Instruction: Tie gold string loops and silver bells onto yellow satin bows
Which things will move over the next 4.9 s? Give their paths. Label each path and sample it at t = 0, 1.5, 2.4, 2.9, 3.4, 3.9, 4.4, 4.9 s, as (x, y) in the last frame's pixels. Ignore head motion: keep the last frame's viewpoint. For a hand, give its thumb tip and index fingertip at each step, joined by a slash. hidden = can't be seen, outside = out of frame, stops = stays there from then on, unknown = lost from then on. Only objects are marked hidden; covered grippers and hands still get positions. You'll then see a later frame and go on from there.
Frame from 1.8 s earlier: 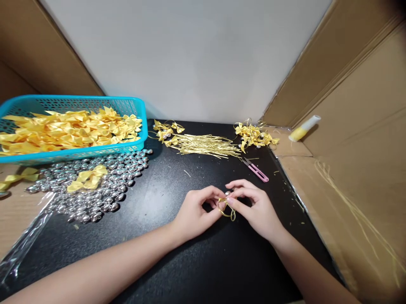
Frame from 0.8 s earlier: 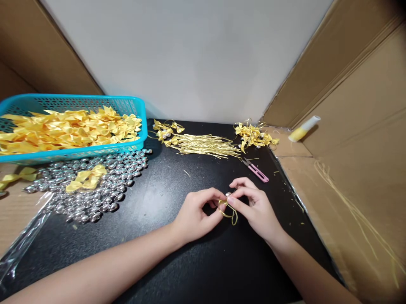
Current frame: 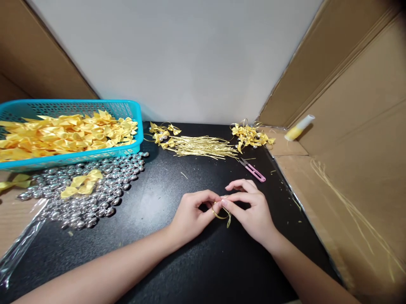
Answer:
yellow satin bow with silver bell and gold string loop: (223, 207) (222, 195) (221, 193) (221, 207) stops
left hand: (222, 206)/(223, 207) (215, 196)/(214, 194) (214, 194)/(212, 192) (222, 206)/(219, 203) (220, 204)/(218, 203) stops
right hand: (224, 199)/(221, 201) (218, 205)/(214, 211) (225, 211)/(224, 212) (223, 198)/(223, 202) (225, 196)/(226, 201) (226, 195)/(226, 199) (228, 197)/(226, 201) (224, 197)/(225, 203)

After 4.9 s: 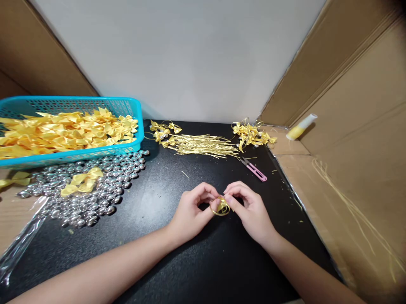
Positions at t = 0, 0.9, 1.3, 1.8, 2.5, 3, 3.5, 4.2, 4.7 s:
left hand: (222, 202)/(217, 201) (225, 204)/(217, 202) (222, 201)/(213, 198) (220, 198)/(211, 198) (219, 197)/(208, 195) (219, 196)/(207, 193) (219, 199)/(209, 199) stops
right hand: (226, 196)/(227, 202) (225, 195)/(226, 201) (229, 199)/(225, 196) (219, 206)/(223, 213) (223, 204)/(221, 212) (223, 230)/(221, 234) (233, 202)/(229, 209) (219, 202)/(219, 212) (224, 200)/(222, 207)

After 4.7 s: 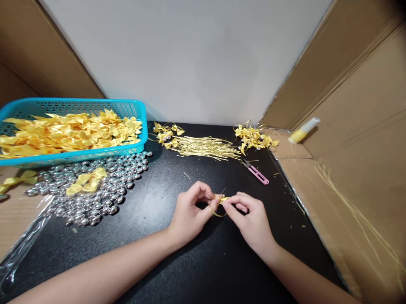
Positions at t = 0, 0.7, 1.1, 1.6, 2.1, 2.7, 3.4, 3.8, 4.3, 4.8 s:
left hand: (219, 200)/(210, 200) (218, 203)/(211, 204) (219, 204)/(211, 204) (218, 202)/(210, 201) (219, 206)/(209, 208) (217, 199)/(204, 201) (218, 195)/(201, 197) (220, 198)/(214, 197) (216, 197)/(224, 201) (221, 202)/(218, 203)
right hand: (225, 202)/(223, 210) (225, 204)/(224, 213) (223, 203)/(224, 214) (239, 199)/(242, 209) (235, 200)/(238, 208) (230, 208)/(235, 216) (225, 214)/(230, 221) (217, 228)/(213, 228) (238, 227)/(229, 227) (223, 196)/(221, 201)

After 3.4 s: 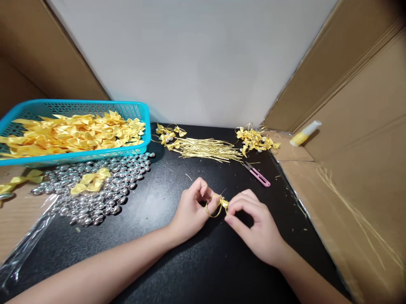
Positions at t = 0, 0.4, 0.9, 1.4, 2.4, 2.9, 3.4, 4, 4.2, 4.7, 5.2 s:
left hand: (220, 197)/(203, 199) (222, 200)/(216, 199) (218, 199)/(226, 202) (222, 203)/(220, 205) (224, 200)/(213, 197) (225, 202)/(213, 194) (227, 203)/(214, 195) (227, 202)/(213, 195) stops
right hand: (227, 215)/(231, 223) (218, 229)/(215, 230) (240, 229)/(231, 229) (224, 197)/(223, 203) (228, 198)/(229, 206) (226, 201)/(225, 205) (231, 197)/(223, 195) (229, 194)/(226, 199) (224, 199)/(222, 202) (238, 187)/(237, 188) (253, 178)/(252, 180)

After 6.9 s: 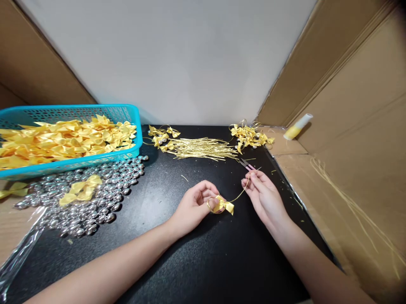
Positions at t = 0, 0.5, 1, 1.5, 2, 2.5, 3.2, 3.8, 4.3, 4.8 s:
left hand: (223, 200)/(217, 197) (227, 205)/(217, 197) (227, 203)/(215, 194) (225, 199)/(215, 193) (224, 201)/(224, 199) (225, 201)/(221, 201) (228, 210)/(220, 198) stops
right hand: (251, 172)/(252, 174) (249, 173)/(249, 175) (259, 169)/(259, 170) (262, 169)/(261, 170) (259, 172)/(257, 172) (260, 176)/(259, 175) (259, 171)/(259, 171) (255, 173)/(257, 174) (257, 172)/(258, 172) (258, 170)/(259, 171)

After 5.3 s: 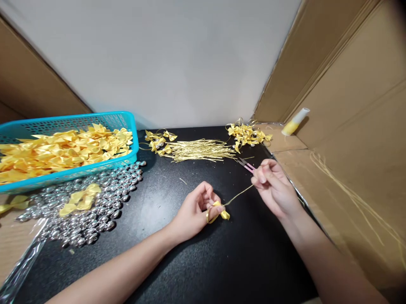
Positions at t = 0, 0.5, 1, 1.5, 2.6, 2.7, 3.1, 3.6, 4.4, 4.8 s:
yellow satin bow with silver bell and gold string loop: (222, 211) (223, 210) (222, 207) (222, 204) (218, 201) (219, 199) (220, 197) (221, 196) (220, 203) (221, 203)
left hand: (228, 207)/(210, 201) (225, 206)/(213, 201) (220, 198)/(215, 196) (221, 199)/(220, 197) (222, 202)/(218, 198) (220, 200)/(216, 196) (222, 202)/(216, 201) (221, 201)/(214, 199) (222, 204)/(224, 198) (223, 205)/(223, 198)
right hand: (262, 167)/(263, 167) (264, 168)/(265, 168) (263, 168)/(264, 169) (273, 168)/(273, 170) (226, 207)/(244, 215) (227, 204)/(247, 215) (225, 202)/(243, 210) (230, 194)/(248, 199) (228, 206)/(247, 210) (226, 202)/(249, 207)

